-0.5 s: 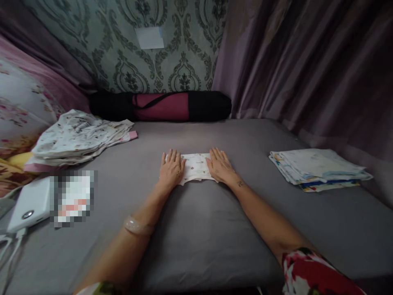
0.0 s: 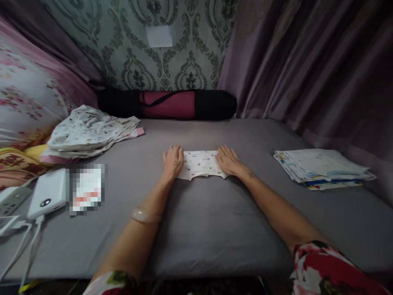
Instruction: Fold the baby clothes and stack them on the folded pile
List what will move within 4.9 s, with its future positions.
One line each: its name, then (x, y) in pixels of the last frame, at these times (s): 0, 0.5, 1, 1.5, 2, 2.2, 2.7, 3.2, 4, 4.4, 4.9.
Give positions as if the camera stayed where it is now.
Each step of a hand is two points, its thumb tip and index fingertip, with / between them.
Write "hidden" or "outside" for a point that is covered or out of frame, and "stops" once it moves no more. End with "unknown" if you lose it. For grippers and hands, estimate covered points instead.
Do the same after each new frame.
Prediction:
folded white patterned baby garment: (200, 163) (200, 164) (202, 162) (203, 162) (204, 162) (204, 162) (201, 163) (201, 163) (206, 159) (263, 157) (321, 156)
left hand: (181, 150)/(182, 148) (173, 148)/(175, 148) (173, 151)/(173, 148) (170, 153)/(172, 148) (169, 154)/(172, 148) (169, 154)/(172, 148) (174, 153)/(170, 151) (177, 157)/(172, 163) (203, 144)/(197, 143) (256, 143)/(253, 141) (304, 147)/(302, 140)
right hand: (216, 156)/(217, 149) (217, 158)/(217, 151) (204, 159)/(204, 152) (194, 160)/(195, 152) (180, 161)/(181, 151) (173, 163)/(174, 153) (193, 159)/(191, 149) (234, 159)/(233, 160) (237, 159)/(235, 158) (304, 162)/(295, 153) (362, 153)/(354, 148)

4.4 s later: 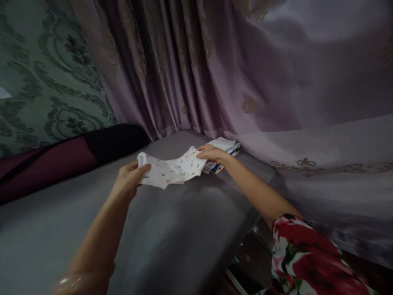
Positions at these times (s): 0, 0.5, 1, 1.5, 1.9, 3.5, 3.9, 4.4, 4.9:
folded white patterned baby garment: (172, 170) (210, 148) (213, 149) (211, 154) (207, 152) stops
left hand: (150, 167)/(151, 164) (194, 147)/(193, 142) (203, 153)/(199, 149) (198, 165)/(195, 164) (157, 180)/(155, 180) (76, 222)/(76, 225) (22, 255)/(38, 245) outside outside
right hand: (198, 158)/(192, 154) (224, 135)/(221, 133) (229, 131)/(226, 129) (229, 140)/(229, 137) (212, 138)/(214, 138) (135, 190)/(139, 181) (101, 226)/(107, 211) stops

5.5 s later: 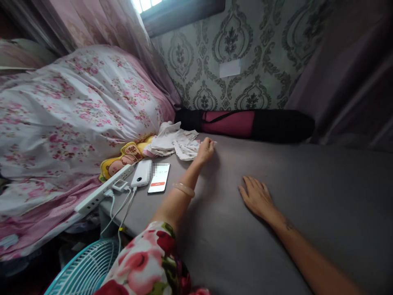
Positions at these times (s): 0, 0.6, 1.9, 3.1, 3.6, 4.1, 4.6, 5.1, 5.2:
white baby shirt with hippo print: (187, 147) (220, 168) (259, 188) (265, 184) stops
left hand: (212, 142)/(214, 144) (266, 183)/(264, 186) (255, 173)/(260, 174) (243, 172)/(249, 173) (235, 173)/(235, 166) (239, 172)/(239, 169) (239, 168)/(238, 166) (237, 161)/(235, 160) (240, 165)/(238, 165)
right hand: (241, 187)/(243, 178) (252, 183)/(246, 176) (302, 200)/(307, 205) (281, 171)/(277, 175) (284, 173)/(283, 177) (282, 174)/(281, 178) (283, 174)/(282, 177) (286, 170)/(283, 173) (286, 170)/(282, 173)

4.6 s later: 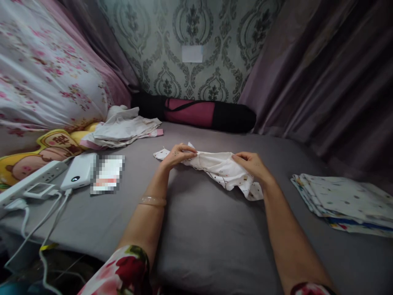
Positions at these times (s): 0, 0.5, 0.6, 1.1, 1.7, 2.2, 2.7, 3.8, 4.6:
white baby shirt with hippo print: (217, 167) (218, 167) (218, 167) (220, 167) (220, 166) (220, 167) (219, 166) (229, 126) (230, 140)
left hand: (198, 155)/(198, 153) (196, 147)/(195, 148) (198, 152)/(197, 151) (199, 157)/(202, 155) (205, 153)/(198, 157) (200, 159)/(197, 159) (203, 148)/(200, 151) (211, 98)/(208, 102) (206, 119)/(201, 122)
right hand: (232, 157)/(231, 160) (233, 153)/(232, 157) (233, 153)/(232, 156) (235, 152)/(233, 156) (238, 152)/(236, 155) (237, 155)/(235, 158) (237, 156)/(237, 158) (268, 111)/(261, 116) (264, 124)/(261, 128)

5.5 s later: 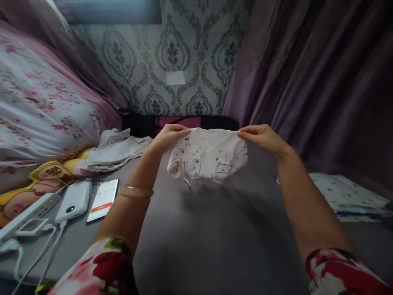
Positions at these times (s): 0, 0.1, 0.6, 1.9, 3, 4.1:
white baby shirt with hippo print: (208, 152) (209, 152) (211, 162) (219, 203) (209, 209) (205, 181)
left hand: (193, 131)/(191, 133) (192, 127)/(192, 129) (200, 135)/(199, 138) (170, 169)/(171, 160) (186, 171)/(185, 174) (189, 156)/(187, 158)
right hand: (237, 134)/(236, 137) (238, 131)/(237, 134) (235, 134)/(234, 136) (278, 172)/(272, 165) (224, 177)/(224, 178) (219, 158)/(220, 160)

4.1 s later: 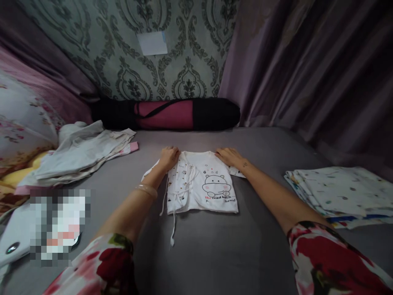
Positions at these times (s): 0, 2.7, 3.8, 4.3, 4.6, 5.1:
right hand: (216, 154)/(217, 155) (214, 171)/(213, 172) (233, 163)/(230, 156) (226, 169)/(227, 160) (225, 168)/(227, 159) (172, 157)/(169, 158)

